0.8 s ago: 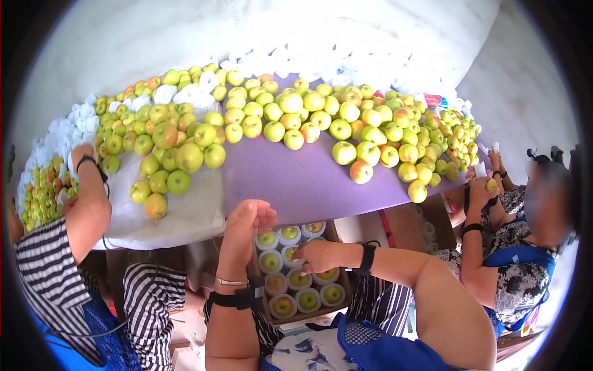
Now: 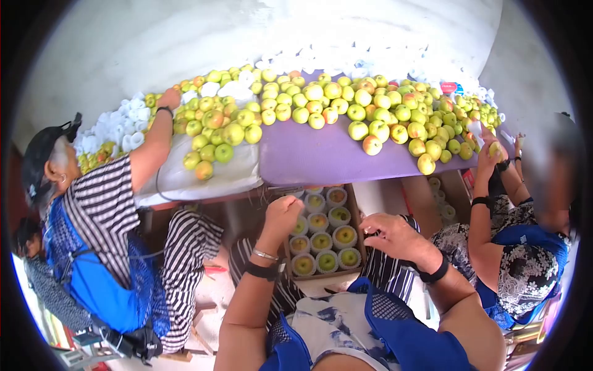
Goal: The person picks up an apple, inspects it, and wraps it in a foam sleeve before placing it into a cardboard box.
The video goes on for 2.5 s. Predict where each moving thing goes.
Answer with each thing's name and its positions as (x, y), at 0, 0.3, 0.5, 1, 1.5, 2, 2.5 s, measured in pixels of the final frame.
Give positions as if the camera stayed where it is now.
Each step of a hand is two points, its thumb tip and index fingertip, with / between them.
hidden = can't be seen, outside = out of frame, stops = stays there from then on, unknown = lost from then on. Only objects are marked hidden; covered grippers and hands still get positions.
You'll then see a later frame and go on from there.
left hand: (296, 204)/(298, 206) (267, 254)/(261, 247) (271, 254)/(264, 243) (271, 229)/(269, 214) (277, 229)/(276, 233) (285, 121)/(280, 116) (289, 133)/(275, 126)
right hand: (367, 245)/(366, 231) (402, 231)/(402, 218) (366, 188)/(362, 176) (278, 70)/(278, 70) (264, 79)/(262, 74) (379, 45)/(391, 43) (387, 46)/(409, 48)

